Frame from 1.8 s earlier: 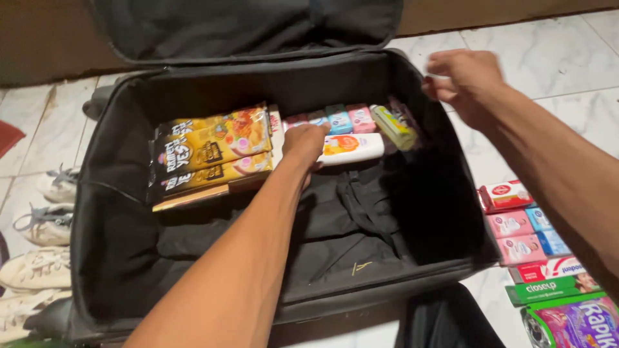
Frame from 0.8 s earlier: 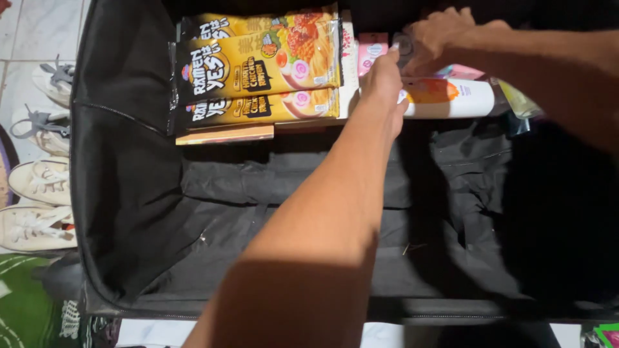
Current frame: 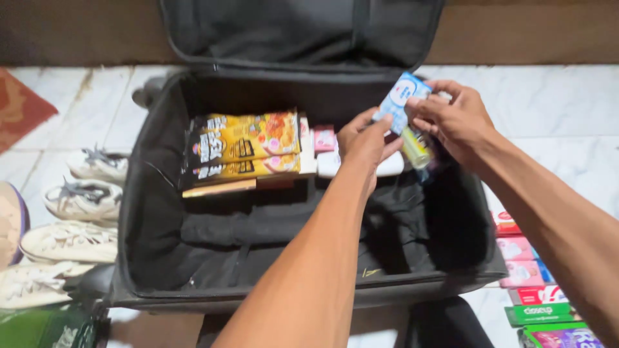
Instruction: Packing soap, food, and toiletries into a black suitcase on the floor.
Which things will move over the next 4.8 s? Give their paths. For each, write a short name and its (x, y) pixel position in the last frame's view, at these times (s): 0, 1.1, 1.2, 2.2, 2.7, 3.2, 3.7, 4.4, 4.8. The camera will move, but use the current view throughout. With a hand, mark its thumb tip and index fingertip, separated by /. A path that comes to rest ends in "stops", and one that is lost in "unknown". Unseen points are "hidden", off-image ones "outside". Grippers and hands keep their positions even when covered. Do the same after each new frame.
pale blue and white baby soap bar: (401, 102) outside outside (561, 39) (615, 162) (579, 204) (585, 278) (551, 293) (544, 265)
left hand: (390, 119)/(380, 112) outside (393, 11)/outside (513, 67)/(495, 46) (578, 183)/(568, 160) (556, 219)/(537, 203) (512, 228)/(507, 218) (510, 229)/(501, 227) (512, 228)/(501, 227)
right hand: (416, 101)/(423, 85) outside outside (613, 110)/(568, 64) outside/(605, 182) (577, 233)/(572, 219) (584, 292)/(577, 285) (548, 306)/(546, 299) (541, 278)/(540, 272)

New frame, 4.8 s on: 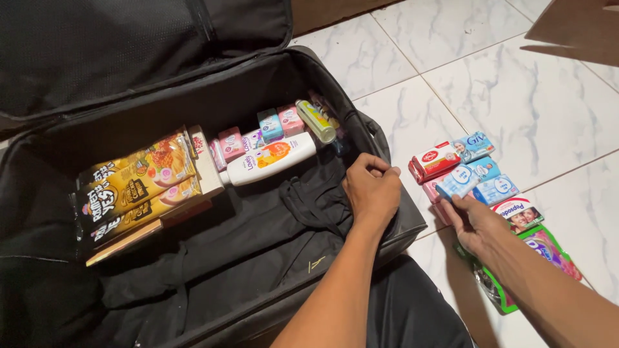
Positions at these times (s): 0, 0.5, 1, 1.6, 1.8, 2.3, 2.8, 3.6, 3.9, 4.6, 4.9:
pale blue and white baby soap bar: (458, 182) (454, 175) (499, 180) (501, 188) (503, 187) (500, 186) hidden hidden hidden hidden hidden
turquoise Cussons baby soap bar: (270, 125) (270, 125) (270, 125) (270, 125) (270, 125) (270, 125) (270, 125) (262, 117) (253, 125) (235, 161) (238, 152)
left hand: (396, 169)/(386, 173) (397, 169)/(387, 173) (397, 168)/(386, 174) (398, 166)/(387, 173) (400, 166)/(388, 173) (399, 167)/(384, 177) (273, 154)/(270, 161) (231, 126)/(240, 128) (229, 140)/(237, 140) (240, 164)/(247, 164) (232, 165)/(219, 157)
right hand: (457, 196)/(456, 190) (454, 187)/(455, 186) (497, 189)/(496, 191) (499, 198)/(498, 201) (499, 197)/(499, 201) (500, 197)/(493, 197) (387, 86)/(388, 80) (270, 137)/(256, 105) (277, 133)/(271, 107) (249, 164)/(247, 150) (242, 155)/(237, 141)

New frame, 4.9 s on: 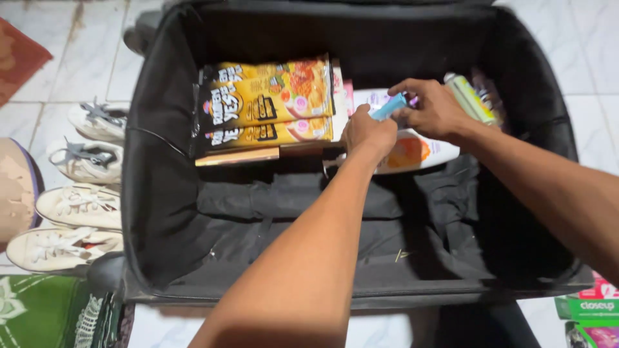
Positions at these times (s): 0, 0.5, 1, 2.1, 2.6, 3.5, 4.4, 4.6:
turquoise Cussons baby soap bar: (389, 107) (453, 103) outside outside outside outside (613, 284) (618, 288)
left hand: (387, 121)/(367, 106) (445, 110)/(423, 87) outside outside outside outside outside/(613, 169) outside/(612, 168)
right hand: (397, 113)/(395, 95) (461, 89)/(465, 43) outside outside outside outside (613, 300)/(614, 305) outside/(617, 308)

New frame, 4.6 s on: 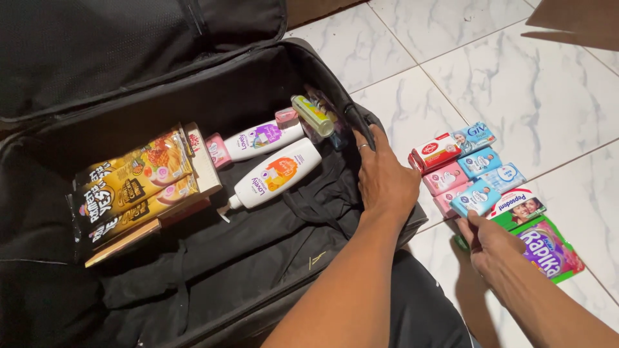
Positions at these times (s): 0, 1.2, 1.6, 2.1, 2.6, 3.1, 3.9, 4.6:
turquoise Cussons baby soap bar: (476, 199) (487, 152) (483, 153) hidden hidden hidden (487, 151) (487, 151)
pink Cussons baby soap bar: (286, 117) (286, 117) (286, 117) (286, 117) (289, 117) (284, 109) (250, 133) (159, 31)
left hand: (411, 165)/(370, 124) (410, 156)/(368, 115) (403, 158)/(366, 117) (259, 165)/(246, 163) (215, 116)/(226, 124) (217, 131)/(229, 140) (182, 171)/(164, 140) unknown
right hand: (471, 212)/(474, 217) (484, 166)/(486, 171) (495, 143)/(497, 150) (349, 80)/(351, 75) (263, 104)/(265, 113) (263, 102)/(264, 106) (238, 175)/(245, 189) unknown

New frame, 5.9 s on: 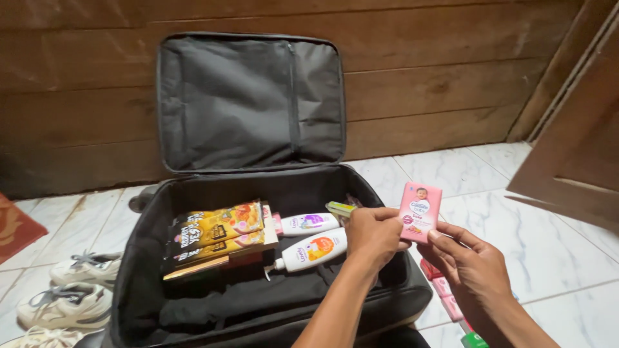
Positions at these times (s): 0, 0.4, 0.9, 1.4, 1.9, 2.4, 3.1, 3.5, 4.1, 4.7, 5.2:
pink Cussons baby soap bar: (419, 212) (457, 239) (471, 280) (470, 295) (475, 298) (473, 293) hidden hidden hidden hidden (469, 289)
clear bottle with yellow-green label: (341, 209) (341, 209) (341, 209) (341, 209) (341, 209) (341, 209) (341, 209) (334, 202) (328, 188) (312, 173) (324, 188)
left hand: (399, 216)/(403, 215) (447, 251)/(439, 238) (415, 241)/(415, 239) (425, 245)/(410, 243) (426, 242)/(416, 248) (420, 246)/(411, 253) (297, 236)/(300, 241) (301, 218)/(306, 227) (309, 202)/(305, 205) (286, 136)/(315, 143) (293, 157)/(312, 157)
right hand: (437, 236)/(431, 228) (460, 265)/(458, 255) (467, 289)/(463, 290) (465, 299)/(456, 297) (478, 319)/(474, 318) (476, 289)/(475, 292) (373, 197)/(373, 191) (331, 210)/(340, 196) (331, 203)/(332, 199) (322, 194)/(306, 184) (345, 207)/(320, 210)

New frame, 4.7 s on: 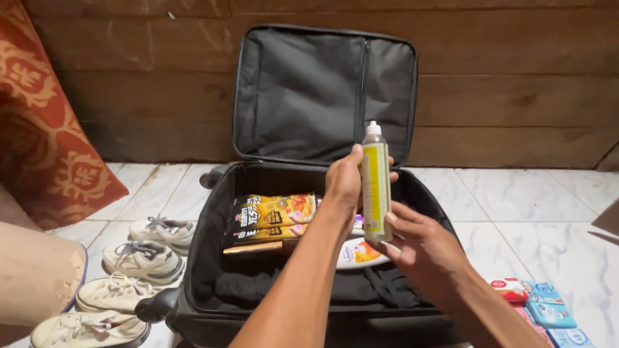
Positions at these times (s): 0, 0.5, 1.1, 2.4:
clear bottle with yellow-green label: (375, 186) (386, 202) (394, 209) (383, 170)
left hand: (356, 146)/(385, 156) (366, 171)/(384, 173) (394, 180)/(395, 176) (373, 179)/(379, 168)
right hand: (391, 214)/(372, 199) (414, 231)/(384, 229) (421, 233)/(401, 234) (384, 198)/(370, 194)

